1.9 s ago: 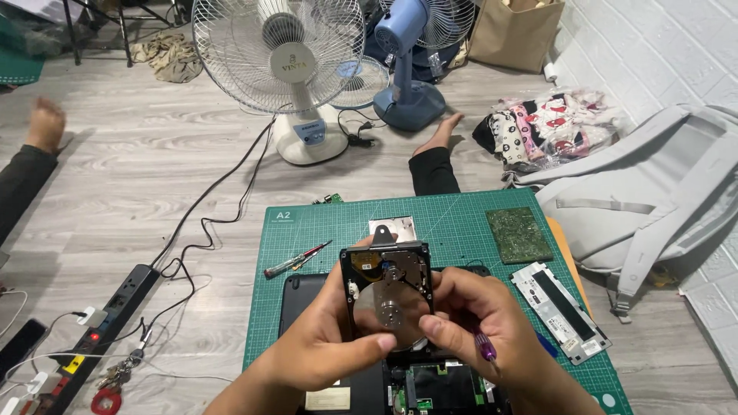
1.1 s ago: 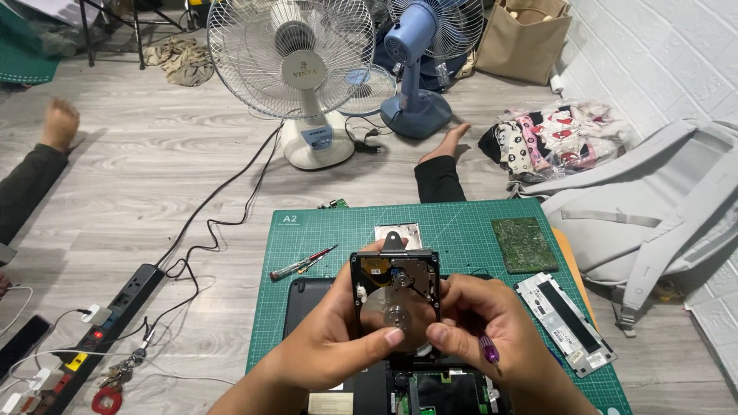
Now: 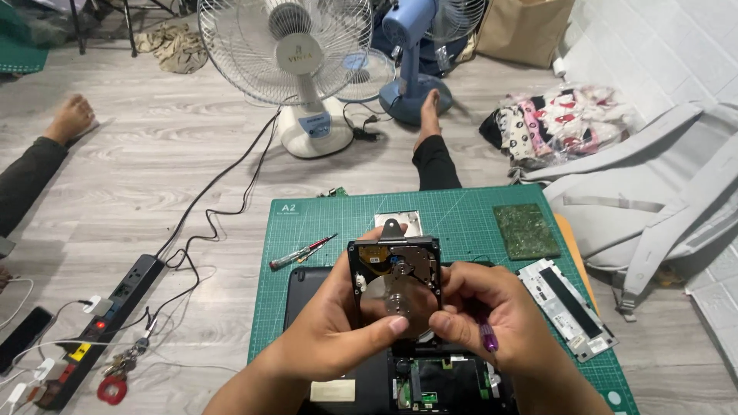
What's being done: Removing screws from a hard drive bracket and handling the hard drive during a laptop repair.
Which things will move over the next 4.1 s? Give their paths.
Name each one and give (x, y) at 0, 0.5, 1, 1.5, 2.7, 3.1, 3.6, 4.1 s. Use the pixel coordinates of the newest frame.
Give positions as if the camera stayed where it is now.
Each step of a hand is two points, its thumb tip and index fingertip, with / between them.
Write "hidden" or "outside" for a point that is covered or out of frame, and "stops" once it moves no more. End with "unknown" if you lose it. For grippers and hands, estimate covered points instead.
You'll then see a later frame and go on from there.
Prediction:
purple-handled screwdriver: (488, 335) (476, 342) (498, 337) (475, 345) (472, 350) (472, 351) (482, 344) (493, 327)
left hand: (396, 331)/(385, 230) (395, 305)/(387, 234) (390, 327)/(388, 229) (395, 308)/(393, 236) (401, 313)/(401, 251) (398, 312)/(397, 249) (391, 310)/(394, 244) (392, 315)/(393, 226)
right hand: (436, 324)/(446, 318) (424, 327)/(431, 322) (440, 319)/(442, 319) (424, 330)/(434, 327) (419, 339)/(424, 330) (419, 341)/(423, 329) (428, 331)/(431, 328) (438, 311)/(445, 319)

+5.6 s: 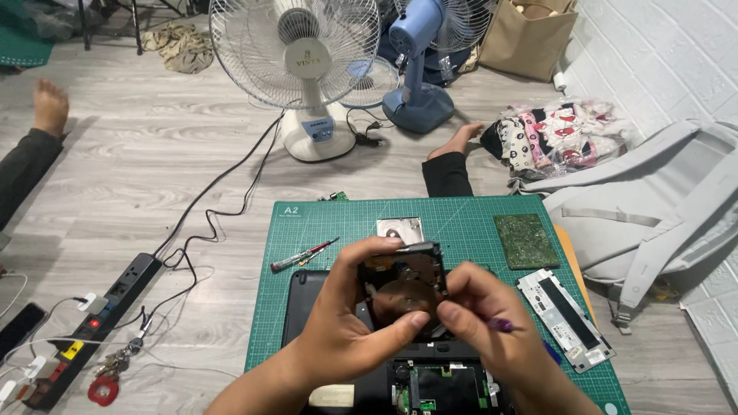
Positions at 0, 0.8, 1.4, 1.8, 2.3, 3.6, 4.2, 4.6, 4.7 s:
opened hard drive with exposed platter: (405, 294) (410, 300) (417, 302) (400, 309) (404, 307) (405, 308) (399, 312) (407, 312) (406, 311)
purple-handled screwdriver: (498, 325) (504, 326) (517, 327) (481, 344) (490, 339) (491, 336) (480, 341) (490, 336) (488, 334)
left hand: (415, 320)/(397, 246) (413, 336)/(399, 245) (413, 334)/(405, 245) (417, 324)/(401, 254) (413, 325)/(406, 257) (402, 322)/(405, 261) (413, 326)/(408, 266) (403, 328)/(410, 265) (402, 328)/(409, 265)
right hand: (443, 312)/(446, 312) (449, 310)/(451, 316) (454, 315)/(451, 320) (431, 329)/(438, 334) (438, 326)/(438, 330) (438, 323)/(439, 327) (430, 328)/(436, 337) (438, 324)/(440, 332) (437, 323)/(437, 330)

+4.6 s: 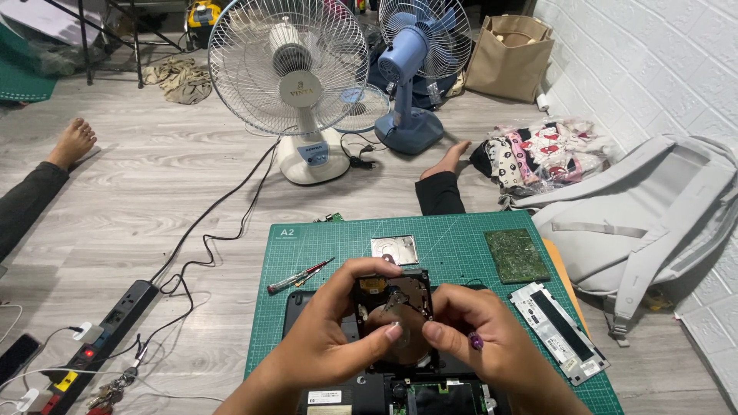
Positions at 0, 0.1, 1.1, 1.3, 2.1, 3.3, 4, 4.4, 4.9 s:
opened hard drive with exposed platter: (395, 319) (395, 319) (400, 320) (397, 322) (400, 321) (393, 322) (383, 292) (390, 292) (385, 303)
purple-handled screwdriver: (475, 341) (474, 339) (481, 339) (475, 343) (480, 334) (469, 340) (496, 280) (471, 313) (461, 322)
left hand: (392, 335)/(398, 274) (391, 334)/(397, 274) (391, 350)/(400, 274) (395, 350)/(398, 272) (389, 344)/(399, 275) (415, 346)/(395, 274) (388, 309)/(375, 239) (390, 299)/(380, 238) (397, 309)/(386, 259)
right hand: (426, 331)/(428, 340) (425, 330)/(425, 338) (433, 331)/(435, 337) (428, 335)/(434, 341) (433, 326)/(432, 336) (423, 333)/(436, 342) (454, 272)/(435, 271) (428, 306)/(422, 281) (421, 319)/(421, 315)

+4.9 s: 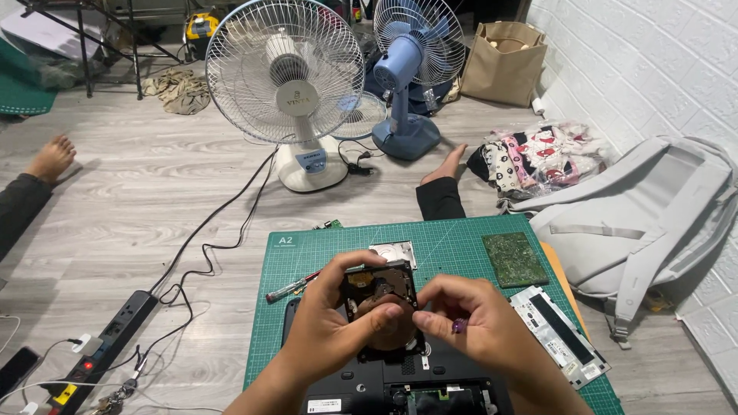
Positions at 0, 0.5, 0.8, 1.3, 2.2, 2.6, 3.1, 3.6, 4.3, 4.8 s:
opened hard drive with exposed platter: (383, 309) (391, 300) (381, 306) (386, 307) (401, 310) (400, 316) stops
purple-handled screwdriver: (459, 326) (471, 309) (495, 268) (445, 318) (468, 317) (471, 323) (470, 330) stops
left hand: (395, 314)/(383, 264) (385, 315)/(380, 250) (385, 306)/(378, 250) (398, 308)/(390, 258) (394, 325)/(395, 252) (379, 310)/(397, 256) (382, 317)/(398, 257) (381, 322)/(399, 261) (385, 325)/(401, 267) (400, 341)/(402, 267)
right hand: (419, 325)/(419, 320) (428, 299)/(421, 292) (458, 256)/(440, 219) (414, 316)/(402, 249) (425, 314)/(413, 256) (427, 316)/(417, 257) (429, 326)/(417, 265) stops

